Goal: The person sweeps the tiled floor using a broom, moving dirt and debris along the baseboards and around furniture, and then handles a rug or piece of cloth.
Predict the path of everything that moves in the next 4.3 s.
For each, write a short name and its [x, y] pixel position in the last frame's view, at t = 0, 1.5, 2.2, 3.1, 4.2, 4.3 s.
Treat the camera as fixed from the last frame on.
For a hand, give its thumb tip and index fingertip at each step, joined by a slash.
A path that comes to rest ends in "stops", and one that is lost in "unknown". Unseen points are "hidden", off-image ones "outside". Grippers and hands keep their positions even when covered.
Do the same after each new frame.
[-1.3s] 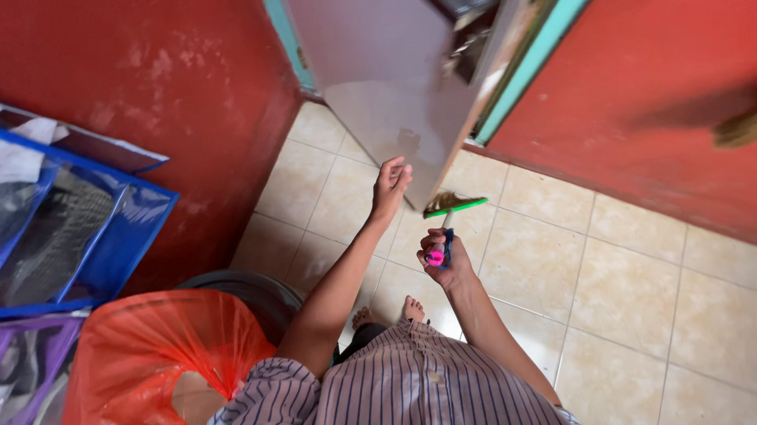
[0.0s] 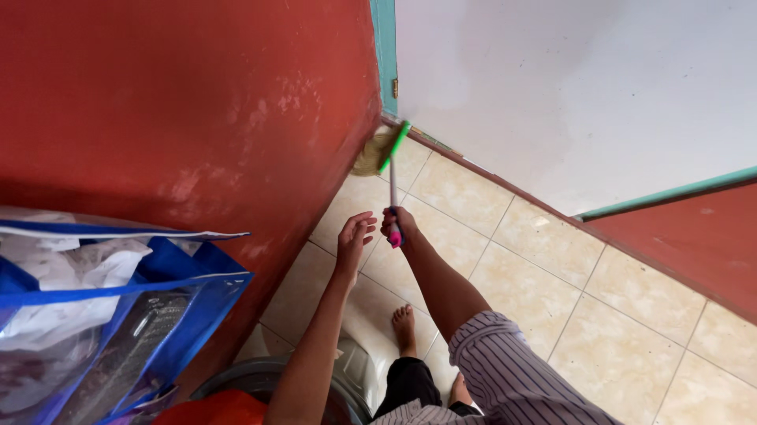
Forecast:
green-headed broom with white handle and pink tip: [393, 183] [430, 240] [409, 208] [408, 232] [576, 303] [595, 307]
left hand: [364, 221]/[372, 215] [372, 248]/[380, 240] [387, 269]/[394, 260] [380, 274]/[388, 266] [501, 291]/[509, 286] [535, 282]/[543, 279]
right hand: [388, 207]/[385, 209] [415, 277]/[418, 284] [417, 257]/[416, 256] [419, 265]/[420, 267] [551, 308]/[552, 314] [564, 325]/[566, 336]

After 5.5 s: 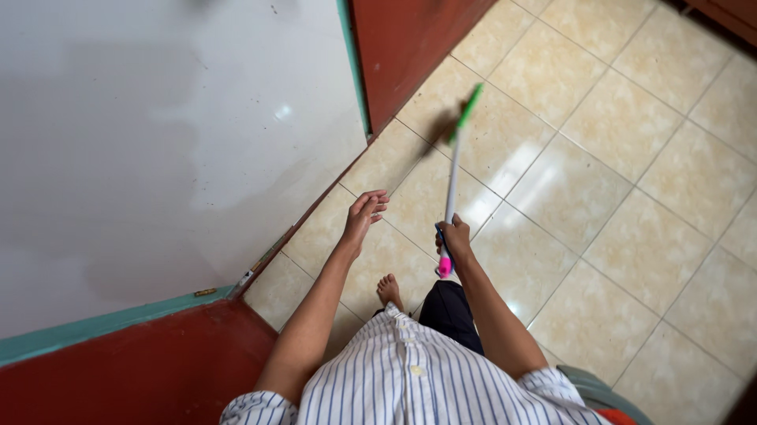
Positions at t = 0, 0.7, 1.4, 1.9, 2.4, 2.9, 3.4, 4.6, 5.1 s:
green-headed broom with white handle and pink tip: [454, 177] [465, 217] [535, 261] [439, 216] [445, 160] [479, 134] [486, 125] [501, 45] [597, 83]
left hand: [375, 198]/[385, 194] [401, 221]/[410, 217] [436, 261]/[445, 257] [431, 226]/[440, 223] [410, 162]/[421, 161] [407, 132]/[417, 133] [420, 110]/[430, 112] [507, 46]/[512, 51] [523, 36]/[529, 43]
right hand: [441, 226]/[445, 224] [463, 273]/[470, 262] [503, 303]/[508, 303] [442, 262]/[450, 253] [432, 214]/[442, 205] [426, 180]/[434, 178] [456, 156]/[456, 159] [497, 90]/[496, 92] [547, 101]/[548, 107]

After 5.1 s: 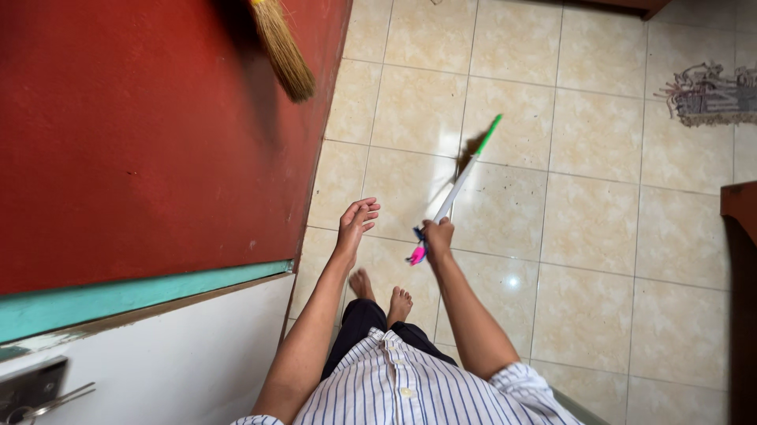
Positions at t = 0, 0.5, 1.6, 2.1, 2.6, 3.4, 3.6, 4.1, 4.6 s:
green-headed broom with white handle and pink tip: [459, 183] [365, 137] [387, 59] [452, 38] [421, 31] outside outside outside outside
left hand: [364, 206]/[374, 201] [349, 141]/[359, 139] [373, 57]/[380, 57] [398, 30]/[404, 31] [398, 19]/[405, 19] outside outside outside outside
right hand: [424, 220]/[429, 221] [373, 172]/[374, 176] [391, 110]/[396, 106] [421, 83]/[427, 86] [425, 65]/[425, 72] [396, 13]/[396, 20] outside outside outside

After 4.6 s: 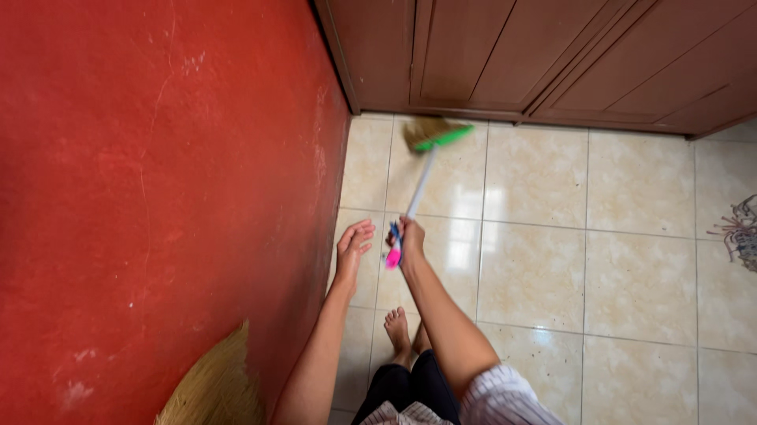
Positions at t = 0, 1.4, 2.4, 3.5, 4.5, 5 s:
green-headed broom with white handle and pink tip: [423, 181] [396, 206] [498, 203] [565, 312] [547, 334] [415, 218]
left hand: [361, 228]/[369, 222] [391, 236]/[400, 231] [424, 242]/[434, 238] [451, 311]/[460, 306] [443, 336]/[455, 328] [419, 248]/[429, 242]
right hand: [402, 215]/[402, 226] [408, 248]/[405, 251] [482, 238]/[484, 233] [527, 344]/[528, 344] [499, 383]/[511, 373] [414, 274]/[429, 259]

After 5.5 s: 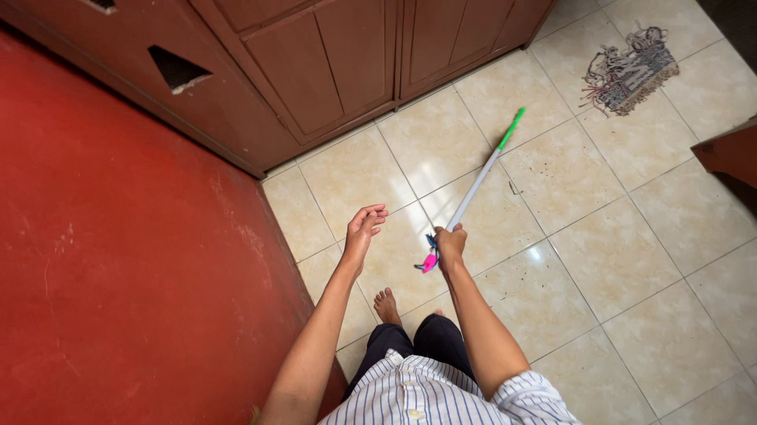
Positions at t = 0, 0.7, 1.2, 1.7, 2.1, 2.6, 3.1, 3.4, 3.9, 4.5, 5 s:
green-headed broom with white handle and pink tip: [477, 184] [508, 159] [515, 162] [533, 173] [526, 223] [482, 328] [489, 305] [543, 274] [455, 268] [498, 247] [579, 200]
left hand: [373, 213]/[383, 207] [443, 135]/[452, 135] [541, 109]/[548, 116] [533, 124]/[537, 136] [524, 179]/[527, 193] [500, 243]/[498, 255] [538, 208]/[532, 220] [538, 220]/[531, 231] [532, 201]/[526, 213] [560, 176]/[556, 189] [572, 176]/[568, 188]
right hand: [439, 227]/[446, 226] [507, 194]/[505, 199] [519, 203]/[514, 204] [480, 222]/[497, 220] [466, 238]/[477, 247] [421, 283]/[426, 305] [475, 265]/[472, 267] [481, 256]/[482, 260] [442, 222]/[439, 223] [468, 190]/[468, 201] [523, 194]/[521, 196]

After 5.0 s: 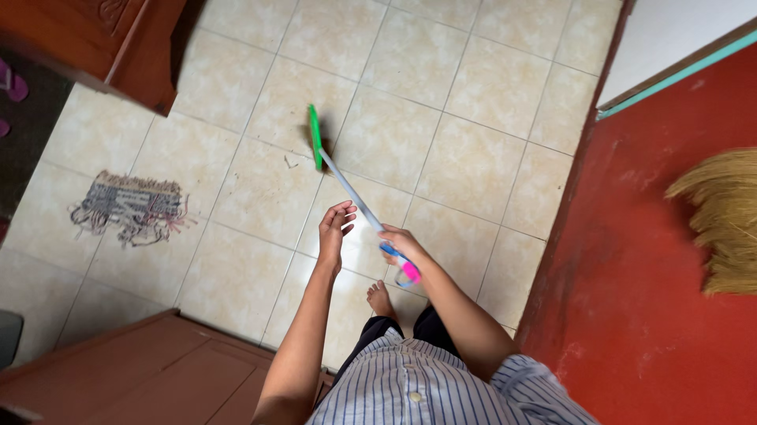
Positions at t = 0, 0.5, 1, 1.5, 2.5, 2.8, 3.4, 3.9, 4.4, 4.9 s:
green-headed broom with white handle and pink tip: [348, 188] [532, 130] [428, 91] [557, 55] outside outside outside outside outside outside
left hand: [342, 210]/[351, 204] [421, 135]/[429, 132] [447, 99]/[452, 96] [486, 54]/[494, 53] outside outside outside outside outside outside
right hand: [378, 231]/[378, 230] [501, 165]/[500, 167] [462, 129]/[455, 128] [539, 85]/[538, 89] [546, 29]/[544, 32] [554, 12]/[545, 18] outside outside outside outside

